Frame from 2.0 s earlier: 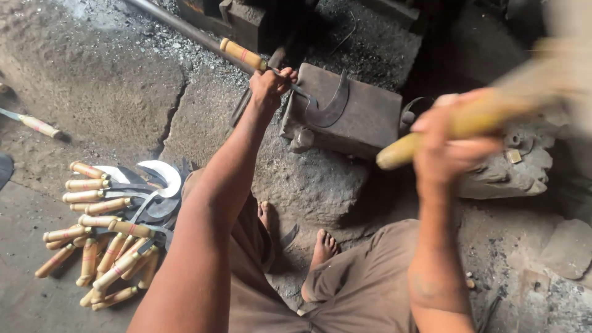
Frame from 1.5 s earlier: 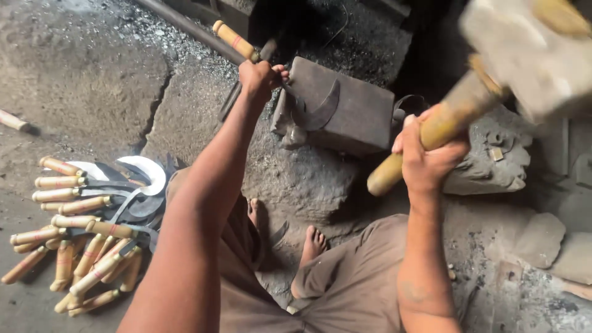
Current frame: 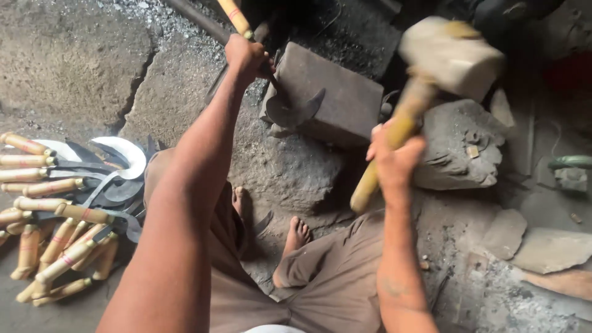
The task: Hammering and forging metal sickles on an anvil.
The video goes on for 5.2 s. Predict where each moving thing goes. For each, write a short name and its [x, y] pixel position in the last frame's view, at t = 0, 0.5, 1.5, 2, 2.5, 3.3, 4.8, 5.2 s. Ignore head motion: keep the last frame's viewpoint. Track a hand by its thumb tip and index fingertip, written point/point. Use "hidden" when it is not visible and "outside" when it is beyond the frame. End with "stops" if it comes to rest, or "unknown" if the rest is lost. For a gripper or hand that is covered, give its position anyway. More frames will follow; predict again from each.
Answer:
sledge hammer with yellowish wooden handle: [414, 102] [403, 101] [337, 109] [328, 96] [330, 88] [321, 74] [402, 84] [329, 109]
sickle with wooden handle: [273, 81] [277, 86] [251, 63] [95, 55] hidden hidden hidden hidden
sickle with wooden handle: [109, 178] [109, 178] [109, 178] [109, 178] [109, 178] outside [307, 81] [303, 86]
left hand: [257, 44]/[253, 44] [261, 52]/[255, 49] [240, 32]/[230, 33] [66, 20]/[65, 28] outside [19, 191]/outside [294, 109]/[290, 129] [296, 102]/[292, 124]
right hand: [372, 127]/[377, 130] [362, 132]/[365, 130] [327, 133]/[331, 131] [314, 104]/[329, 108] [316, 99]/[327, 100] [316, 71]/[312, 74] [368, 108]/[372, 109] [326, 117]/[334, 120]

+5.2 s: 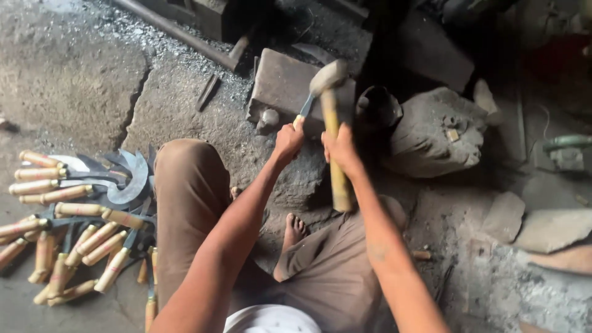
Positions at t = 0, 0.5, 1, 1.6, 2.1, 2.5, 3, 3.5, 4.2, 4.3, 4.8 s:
sledge hammer with yellowish wooden handle: [331, 118] [346, 110] [370, 140] [559, 153] [446, 139] [352, 153] [335, 146] [370, 135] [394, 108] [448, 100] [409, 109]
sickle with wooden handle: [308, 104] [311, 97] [330, 105] [345, 121] [343, 116] [333, 112] [290, 107] [287, 124] [306, 140] [311, 145] [313, 147]
left hand: [303, 116]/[300, 137] [303, 118]/[300, 138] [308, 125]/[295, 129] [316, 136]/[302, 130] [315, 132]/[301, 126] [313, 128]/[299, 123] [291, 140]/[290, 147] [288, 146]/[290, 156] [299, 164]/[304, 185] stops
right hand: [329, 125]/[337, 128] [332, 125]/[338, 126] [354, 153]/[360, 154] [363, 157]/[370, 156] [402, 146]/[403, 152] [335, 161]/[339, 163] [322, 155]/[328, 152] [348, 141]/[354, 141] [360, 132]/[363, 137] [390, 115]/[394, 121] [366, 128]/[371, 131]

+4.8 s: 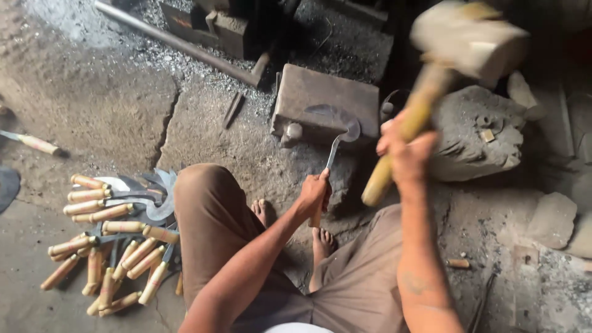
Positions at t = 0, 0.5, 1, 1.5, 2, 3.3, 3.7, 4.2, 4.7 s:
sledge hammer with yellowish wooden handle: [423, 100] [372, 116] [361, 121] [351, 121] [351, 131] [359, 124] [348, 143] [355, 137] [349, 114]
sickle with wooden handle: [334, 150] [336, 142] [336, 145] [335, 145] [280, 98] [301, 81] [257, 51] [281, 84] [283, 98]
left hand: [326, 168]/[329, 190] [330, 164]/[332, 188] [330, 165]/[332, 187] [329, 161]/[330, 184] [278, 132]/[292, 149] [305, 97]/[301, 103] [269, 79]/[265, 83] [280, 102]/[278, 103] [284, 113]/[278, 120]
right hand: [380, 125]/[386, 127] [353, 141]/[358, 142] [346, 144]/[349, 148] [339, 142]/[343, 142] [339, 141]/[344, 144] [330, 122]/[329, 105] [346, 138]/[358, 140] [345, 130]/[348, 138] [351, 115]/[353, 123]

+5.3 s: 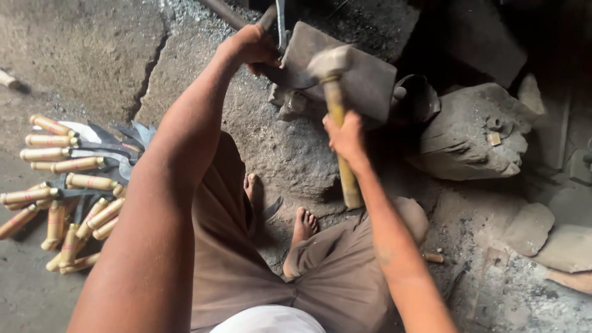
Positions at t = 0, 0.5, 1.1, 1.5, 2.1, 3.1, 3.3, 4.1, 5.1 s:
sledge hammer with yellowish wooden handle: [337, 113] [365, 127] [360, 124] [389, 99] [352, 106] [329, 107] [332, 110] [334, 101] [336, 99]
sickle with wooden handle: [281, 48] [290, 33] [306, 112] [316, 125] [314, 118] hidden hidden hidden hidden
sickle with wooden handle: [141, 217] [141, 217] [141, 217] [141, 217] [141, 217] [141, 217] [141, 217] [151, 219] [42, 244]
left hand: [279, 65]/[277, 61] [274, 53]/[282, 47] [310, 117]/[305, 139] [318, 132]/[314, 158] [314, 128]/[311, 155] outside outside [173, 234]/[161, 237] [88, 243]/[84, 253]
right hand: [336, 110]/[344, 119] [351, 126]/[362, 133] [362, 109]/[353, 122] [381, 102]/[370, 111] [354, 92]/[352, 102] [319, 112]/[339, 99] [331, 115]/[347, 102] [329, 103]/[325, 106] [336, 95]/[327, 101]

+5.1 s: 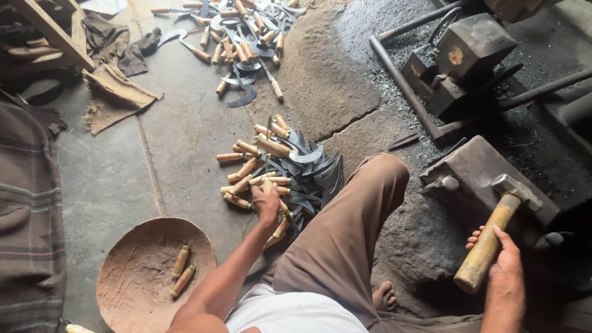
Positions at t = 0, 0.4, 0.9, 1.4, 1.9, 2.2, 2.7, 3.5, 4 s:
sledge hammer with yellowish wooden handle: [495, 228] [497, 238] [493, 261] [535, 258] [498, 241] outside [564, 251] [523, 260] [512, 259]
sickle with wooden handle: [268, 162] [297, 101] [515, 171] [481, 211] [474, 214] [478, 218] [479, 212] [497, 224] [490, 224]
left hand: [275, 182]/[265, 185] [282, 155]/[266, 151] [473, 207]/[462, 198] [448, 229]/[438, 242] [447, 229]/[431, 240] [451, 232]/[434, 242] [453, 224]/[436, 236] [465, 230]/[443, 242] [466, 229]/[440, 238]
right hand: [495, 227]/[483, 228] [508, 233]/[484, 229] [504, 258]/[484, 253] [519, 256]/[515, 263] [502, 251]/[524, 247] [579, 246]/outside [520, 250]/[530, 251] [497, 262]/[504, 265] [500, 262]/[507, 266]

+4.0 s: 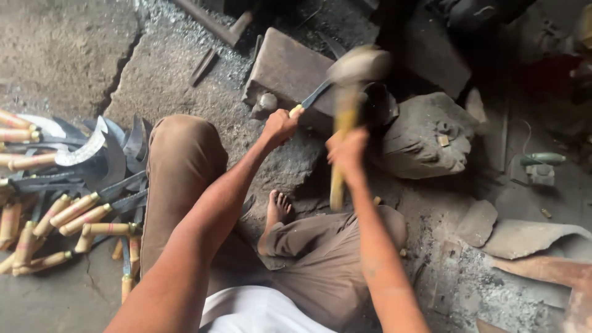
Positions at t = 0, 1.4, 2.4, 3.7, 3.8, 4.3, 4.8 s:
sledge hammer with yellowish wooden handle: [347, 116] [424, 131] [350, 149] [360, 150] [360, 154] [493, 156] [397, 137]
sickle with wooden handle: [316, 93] [349, 113] [342, 87] [306, 114] [303, 128] [303, 133] [307, 141]
left hand: [302, 106]/[290, 129] [316, 120]/[305, 115] [315, 110]/[300, 108] [328, 94]/[321, 101] [335, 98]/[325, 107] [337, 117]/[319, 124] [336, 128]/[328, 129]
right hand: [341, 125]/[347, 125] [356, 149]/[366, 147] [337, 156]/[341, 159] [354, 138]/[354, 146] [356, 140]/[356, 149] [453, 137]/[453, 137] [371, 145]/[376, 146]

